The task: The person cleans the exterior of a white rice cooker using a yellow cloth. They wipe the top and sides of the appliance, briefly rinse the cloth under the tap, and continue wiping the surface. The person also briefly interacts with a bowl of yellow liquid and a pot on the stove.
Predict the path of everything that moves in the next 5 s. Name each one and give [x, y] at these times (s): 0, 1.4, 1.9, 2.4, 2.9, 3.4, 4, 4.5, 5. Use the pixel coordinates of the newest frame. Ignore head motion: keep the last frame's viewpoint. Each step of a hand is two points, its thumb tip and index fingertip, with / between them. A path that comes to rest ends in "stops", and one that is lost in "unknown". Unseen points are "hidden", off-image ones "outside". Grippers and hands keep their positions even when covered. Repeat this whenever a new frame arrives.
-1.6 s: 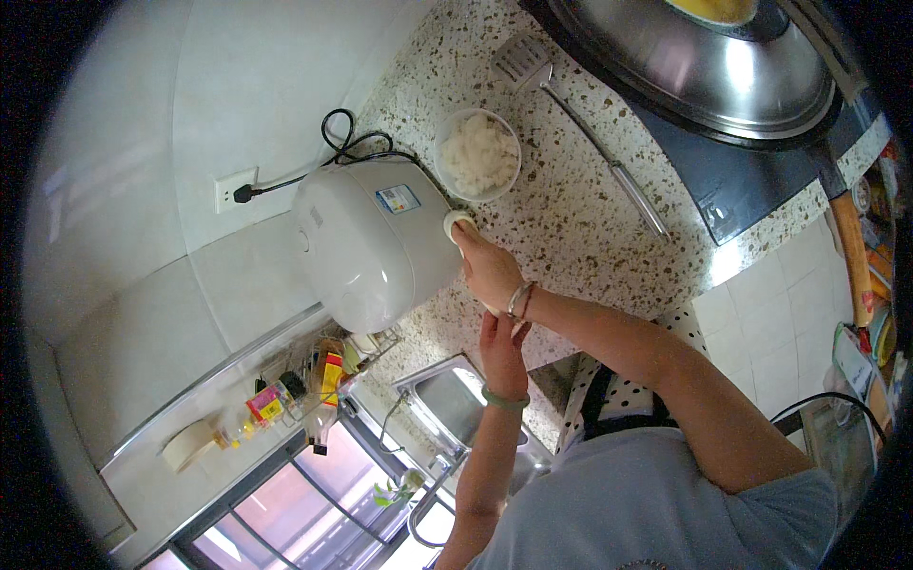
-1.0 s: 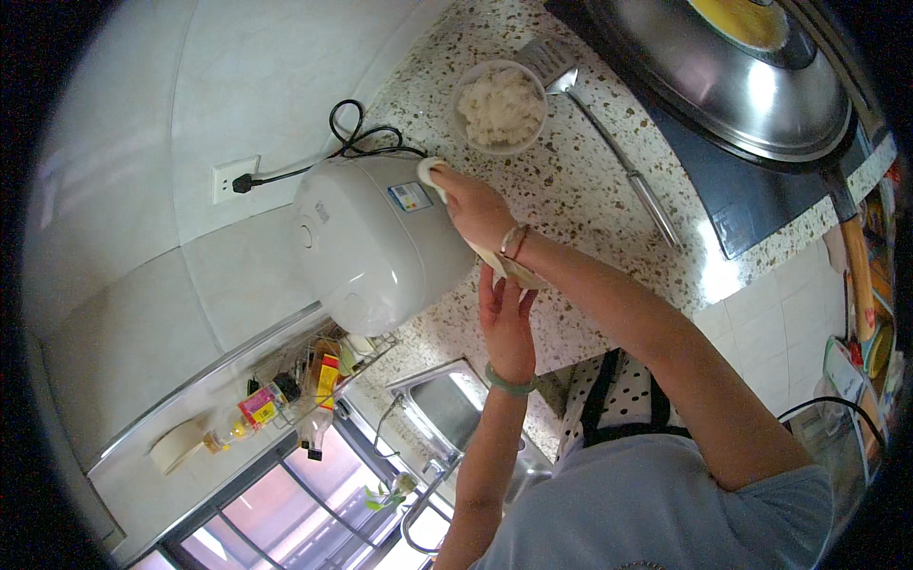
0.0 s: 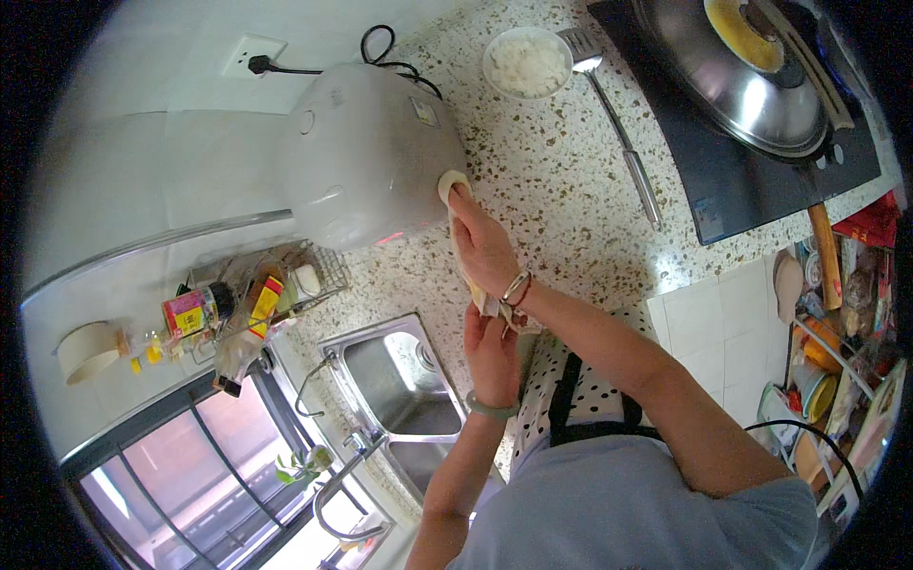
pale yellow cloth: [452, 182] [478, 232] [428, 175] [417, 189] [435, 181] [434, 179] [445, 161] [368, 220] [290, 206]
left hand: [498, 309]/[490, 285] [491, 297]/[490, 269] [549, 276]/[531, 236] [549, 246]/[531, 203] [551, 243]/[539, 195] [550, 249]/[540, 201] [563, 243]/[557, 195] [471, 270]/[473, 226] [366, 255]/[367, 219]
right hand: [456, 213]/[453, 184] [463, 184]/[458, 188] [480, 201]/[427, 198] [461, 198]/[414, 210] [478, 187]/[435, 201] [481, 189]/[434, 200] [496, 173]/[446, 181] [403, 221]/[373, 234] [326, 182]/[321, 181]

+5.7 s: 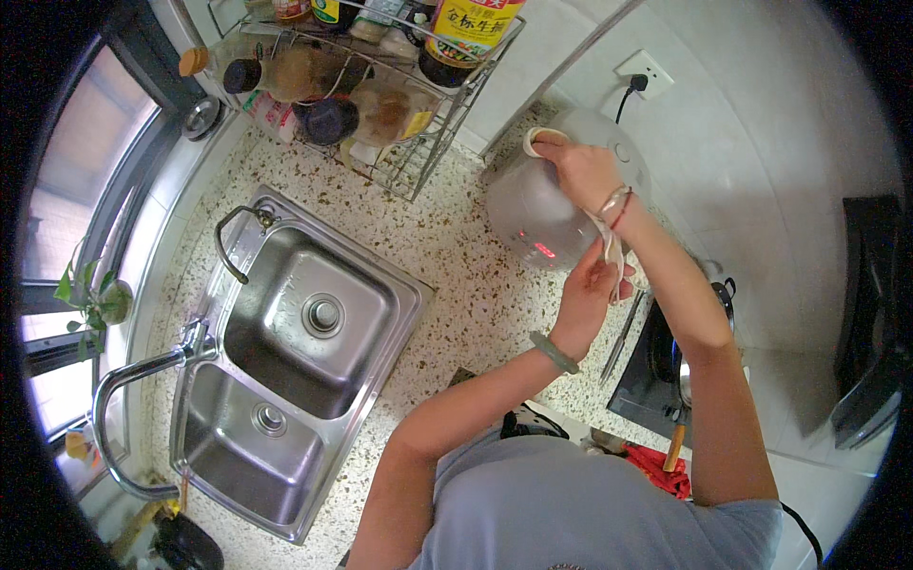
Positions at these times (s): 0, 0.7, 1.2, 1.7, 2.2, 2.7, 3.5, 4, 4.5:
pale yellow cloth: [541, 137] [565, 210] [560, 215] [547, 213] [549, 120] [551, 113] [544, 216] [581, 290] [628, 139]
left hand: [616, 269]/[611, 240] [632, 322]/[642, 316] [625, 326]/[636, 318] [619, 314]/[632, 307] [624, 240]/[618, 212] [619, 209]/[625, 191] [625, 329]/[636, 314] [577, 273]/[584, 258] [640, 292]/[644, 270]
right hand: [559, 169]/[536, 155] [581, 241]/[559, 219] [572, 244]/[549, 223] [565, 243]/[540, 226] [576, 135]/[560, 126] [579, 127]/[561, 119] [557, 253]/[542, 233] [502, 230]/[500, 220] [634, 172]/[612, 147]

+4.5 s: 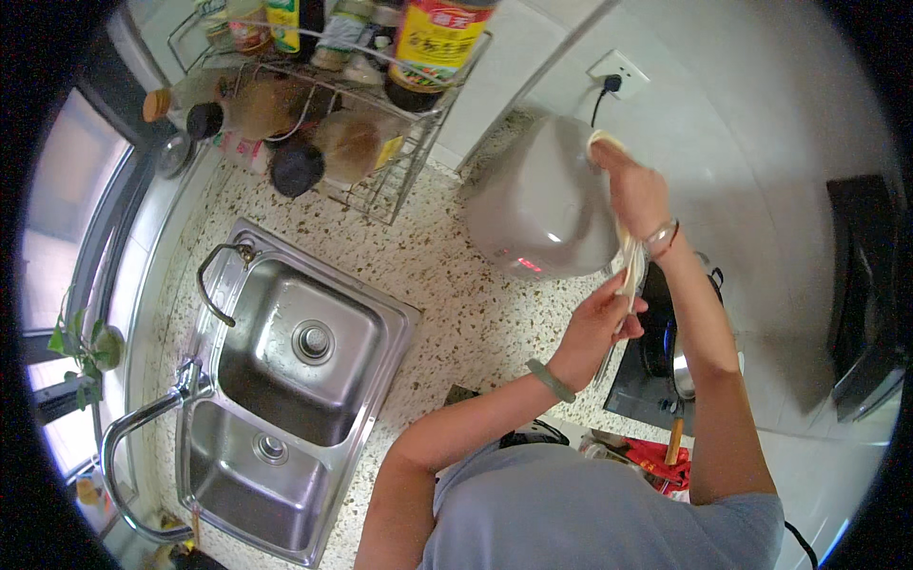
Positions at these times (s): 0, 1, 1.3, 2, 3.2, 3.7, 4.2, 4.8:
pale yellow cloth: [605, 142] [542, 166] [536, 207] [551, 172] [583, 166] [583, 168] [585, 158] [606, 195]
left hand: [626, 299]/[629, 274] [590, 306]/[595, 289] [596, 334]/[604, 327] [604, 315]/[609, 308] [623, 309]/[621, 283] [626, 305]/[624, 285] [631, 306]/[629, 283] [637, 327]/[637, 309]
right hand: [613, 175]/[589, 152] [548, 201]/[526, 178] [550, 248]/[529, 223] [555, 211]/[536, 185] [585, 204]/[575, 175] [583, 203]/[576, 174] [583, 194]/[577, 170] [606, 228]/[596, 200]

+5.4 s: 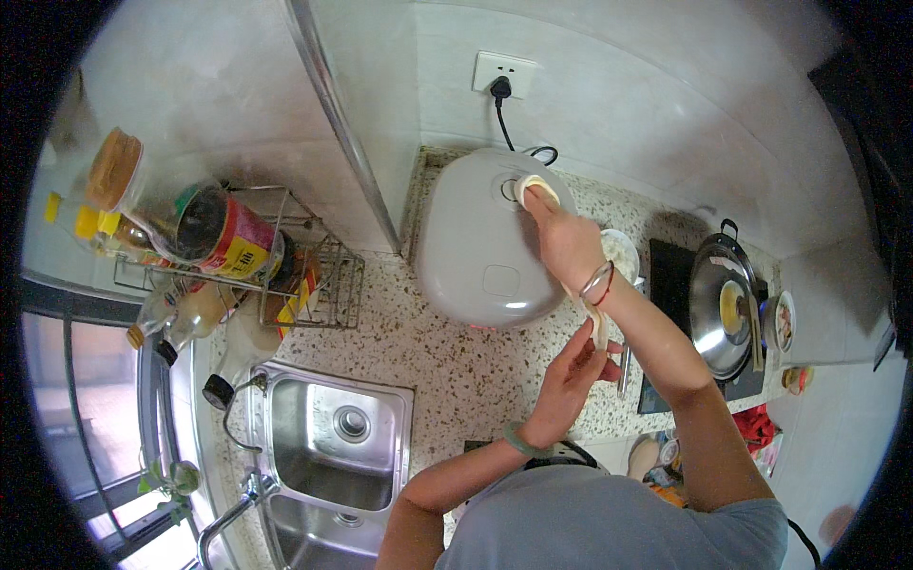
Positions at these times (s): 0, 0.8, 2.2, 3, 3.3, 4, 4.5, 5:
pale yellow cloth: [535, 187] [489, 224] [477, 173] [499, 142] [538, 153] [514, 150] [517, 149] [528, 151]
left hand: [601, 354]/[596, 316] [599, 363]/[596, 322] [571, 311]/[571, 282] [587, 263]/[580, 230] [614, 279]/[613, 247] [613, 285]/[600, 247] [620, 283]/[609, 243] [619, 284]/[610, 245]
right hand: [549, 226]/[529, 194] [510, 246]/[485, 232] [497, 204]/[481, 196] [519, 157]/[504, 152] [557, 170]/[541, 164] [528, 160]/[505, 150] [533, 161]/[511, 153] [543, 166]/[523, 160]

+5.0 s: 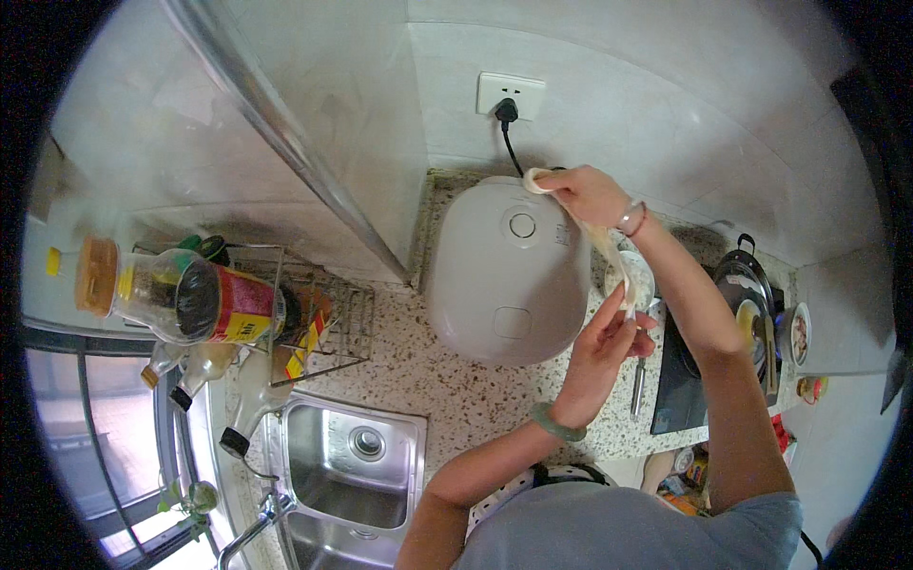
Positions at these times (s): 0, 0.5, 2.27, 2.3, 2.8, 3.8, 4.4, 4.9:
pale yellow cloth: [536, 180] [531, 180] [558, 197] [558, 203] [558, 210] [524, 272] [544, 280] [518, 266]
left hand: [630, 325]/[622, 281] [624, 325]/[617, 281] [629, 359]/[629, 321] [628, 365]/[630, 328] [617, 385]/[616, 347] [606, 409]/[613, 381] [605, 412]/[613, 385] [601, 406]/[608, 376]
right hand: [552, 191]/[532, 185] [545, 185]/[518, 176] [569, 223]/[550, 204] [570, 233]/[550, 215] [562, 241]/[551, 223] [548, 305]/[520, 288] [562, 316]/[535, 293] [541, 297]/[516, 277]

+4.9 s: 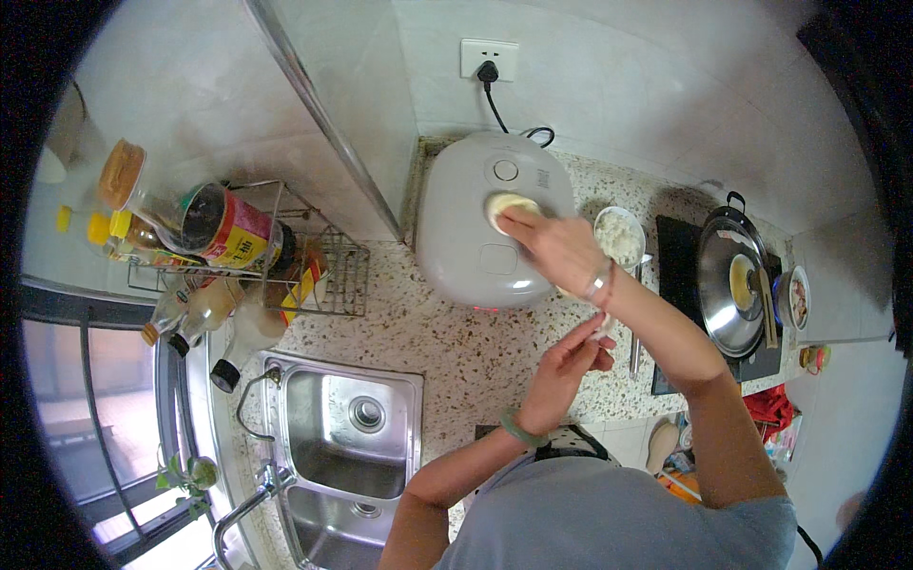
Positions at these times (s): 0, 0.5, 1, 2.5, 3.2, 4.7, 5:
pale yellow cloth: [508, 208] [470, 213] [534, 217] [495, 289] [514, 220] [555, 252] [535, 269]
left hand: [598, 347]/[604, 318] [594, 347]/[597, 316] [614, 358]/[624, 334] [615, 384]/[626, 380] [623, 358]/[632, 332] [624, 372]/[631, 358] [613, 382]/[623, 373]
right hand: [532, 239]/[507, 219] [503, 239]/[471, 228] [555, 250]/[529, 232] [527, 313]/[495, 301] [546, 251]/[516, 239] [577, 294]/[548, 270] [562, 309]/[533, 287]

